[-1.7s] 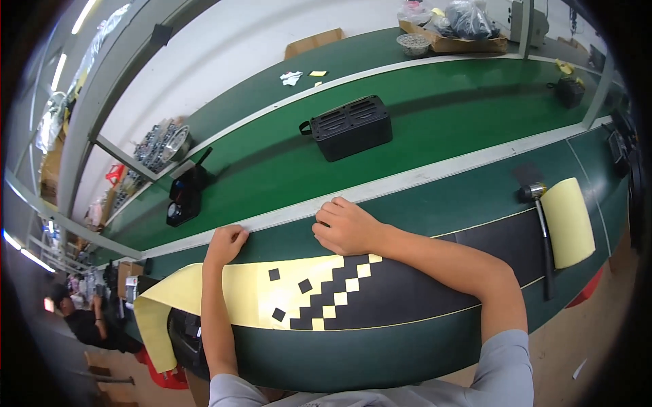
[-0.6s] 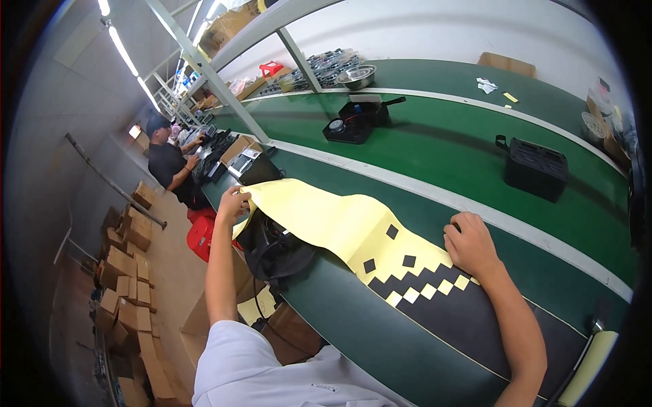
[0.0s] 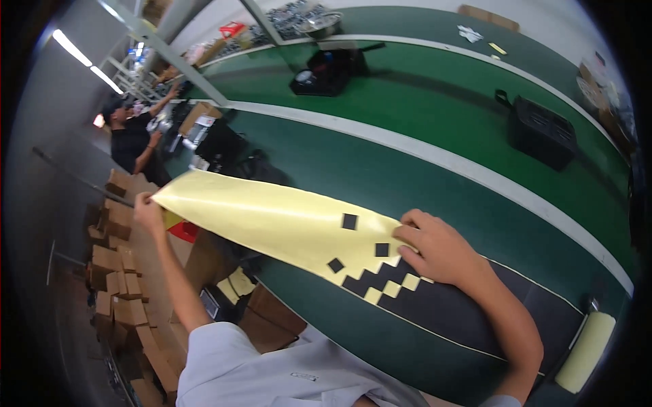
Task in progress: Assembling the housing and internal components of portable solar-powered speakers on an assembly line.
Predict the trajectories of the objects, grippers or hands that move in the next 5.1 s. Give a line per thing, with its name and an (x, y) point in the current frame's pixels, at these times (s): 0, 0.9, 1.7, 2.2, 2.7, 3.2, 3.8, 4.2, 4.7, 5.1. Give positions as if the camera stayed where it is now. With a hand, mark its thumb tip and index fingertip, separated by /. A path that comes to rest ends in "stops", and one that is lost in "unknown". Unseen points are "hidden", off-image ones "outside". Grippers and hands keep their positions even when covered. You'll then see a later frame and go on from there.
black speaker front housing with driver: (317, 81) (317, 81) (317, 81) (317, 81) (317, 81) (317, 81) (342, 85) (356, 88) (370, 91) (373, 91)
left hand: (149, 197)/(147, 194) (290, 224)/(297, 190) (385, 73)/(378, 79) outside/(414, 1) (377, 67)/(379, 79) (340, 100)/(358, 92) (306, 112)/(323, 92) (317, 104)/(329, 103) (265, 93)/(280, 89) (275, 96)/(292, 92)
right hand: (406, 250)/(402, 236) (403, 253)/(396, 226) (376, 255)/(362, 236) (373, 256)/(356, 234) (390, 243)/(361, 225) (375, 229)/(349, 229) (451, 191)/(456, 177) (382, 105)/(390, 114) (365, 69)/(373, 70) (379, 62)/(388, 52)

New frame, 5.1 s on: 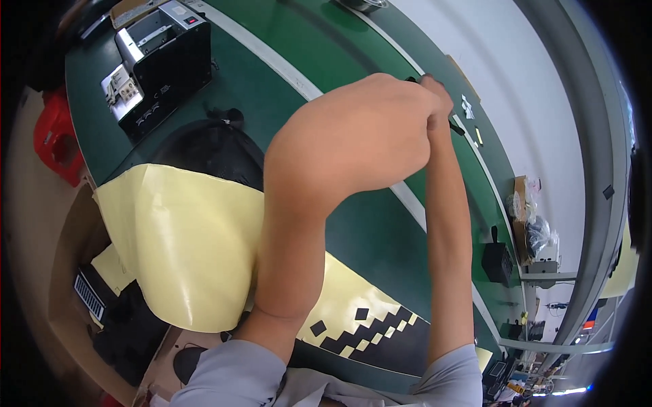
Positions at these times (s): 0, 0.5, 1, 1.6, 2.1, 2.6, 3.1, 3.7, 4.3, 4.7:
black square foam pad: hidden hidden hidden (414, 242) (419, 261) hidden hidden hidden hidden (445, 244)
black speaker front housing with driver: (418, 136) (418, 136) (413, 136) (437, 251) (439, 276) (468, 275) (454, 263) (454, 266) (478, 264) (466, 260)
black speaker rear housing with solar panel: hidden hidden hidden (430, 187) (421, 213) (416, 205) stops
left hand: (413, 117)/(418, 122) (436, 123)/(425, 121) (448, 123)/(432, 113) (492, 192)/(483, 157) (467, 219)/(467, 197) (414, 293)/(415, 282) (403, 281)/(403, 267) (398, 283)/(403, 271) (456, 274)/(446, 263) (413, 151)/(439, 161)
right hand: (413, 90)/(426, 88) (422, 109)/(425, 97) (422, 120)/(418, 111) (414, 215)/(414, 210) (431, 236)/(432, 232) (447, 246)/(450, 243) (446, 249)/(449, 246) (448, 247)/(451, 244) (473, 243)/(445, 229) (472, 244)/(445, 231)

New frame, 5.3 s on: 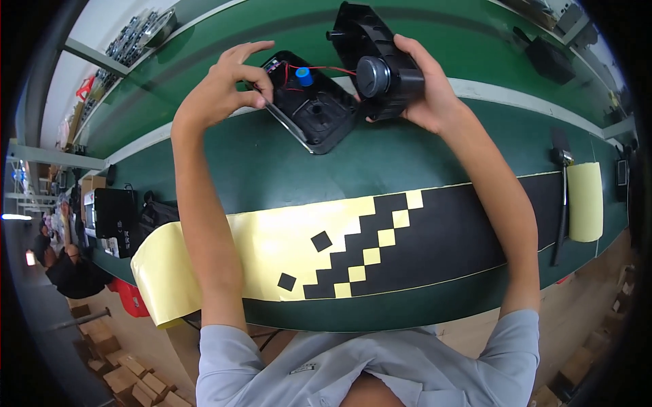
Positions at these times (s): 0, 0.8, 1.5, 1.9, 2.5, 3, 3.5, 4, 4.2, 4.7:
black square foam pad: (367, 75) (378, 83) hidden hidden hidden hidden hidden hidden hidden hidden
black speaker front housing with driver: (377, 63) (374, 52) (349, 49) (332, 60) (322, 68) (315, 77) (310, 79) (315, 77) (311, 79) (325, 61)
black speaker rear housing with solar panel: (306, 104) (330, 113) (336, 107) (319, 104) (319, 107) (315, 109) (319, 108) (322, 107) (324, 105) (324, 99)
left hand: (258, 108)/(264, 96) (303, 77)/(330, 70) (312, 82)/(317, 80) (269, 67)/(277, 64) (278, 96)/(281, 85) (275, 98)/(279, 86) (279, 97)/(276, 86) (281, 96)/(279, 84) (282, 97)/(284, 80) (282, 88)/(276, 75)
right hand: (397, 36)/(363, 63) (406, 34)/(364, 62) (347, 35)/(352, 34) (323, 62)/(338, 34) (325, 94)/(327, 38) (314, 100)/(320, 43) (310, 106)/(316, 40) (319, 103)/(315, 43) (312, 110)/(314, 43) (349, 94)/(317, 32)

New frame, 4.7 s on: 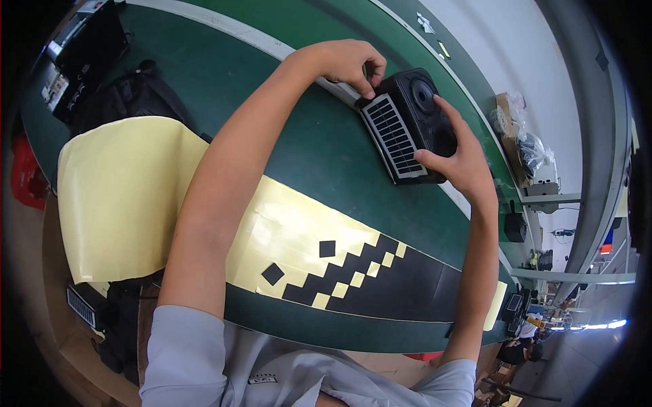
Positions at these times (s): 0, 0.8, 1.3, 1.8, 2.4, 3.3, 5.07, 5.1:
black speaker front housing with driver: (426, 120) (428, 121) (420, 110) (404, 158) (381, 140) (376, 150) (421, 102) (421, 102)
black speaker rear housing with solar panel: (394, 138) (401, 137) (406, 140) (388, 179) (361, 170) (362, 179) (434, 89) (434, 89)
left hand: (365, 97)/(368, 84) (379, 91)/(379, 86) (384, 89)/(380, 87) (425, 110)/(403, 118) (403, 112)/(391, 106) (414, 109)/(387, 109) outside outside
right hand: (422, 155)/(437, 99) (424, 154)/(436, 100) (412, 94)/(417, 74) (430, 127)/(424, 131) (437, 127)/(428, 144) (450, 125)/(444, 131) (381, 162)/(385, 126) (364, 182)/(365, 142)

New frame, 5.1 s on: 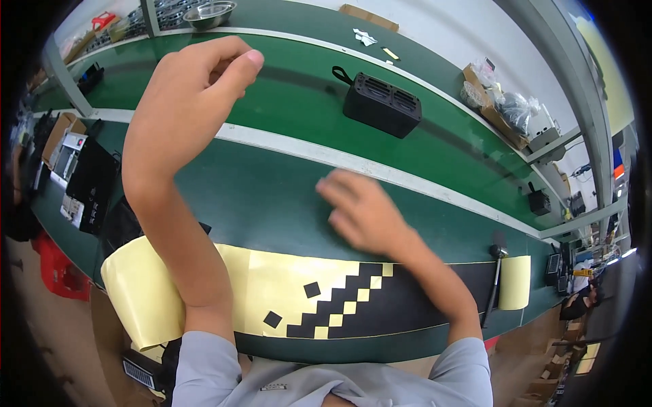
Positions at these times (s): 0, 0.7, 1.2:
left hand: (253, 55)/(234, 73) (384, 120)/(355, 126) (345, 123)/(342, 125)
right hand: (337, 219)/(322, 187) (335, 249)/(325, 225) (342, 246)/(330, 232)

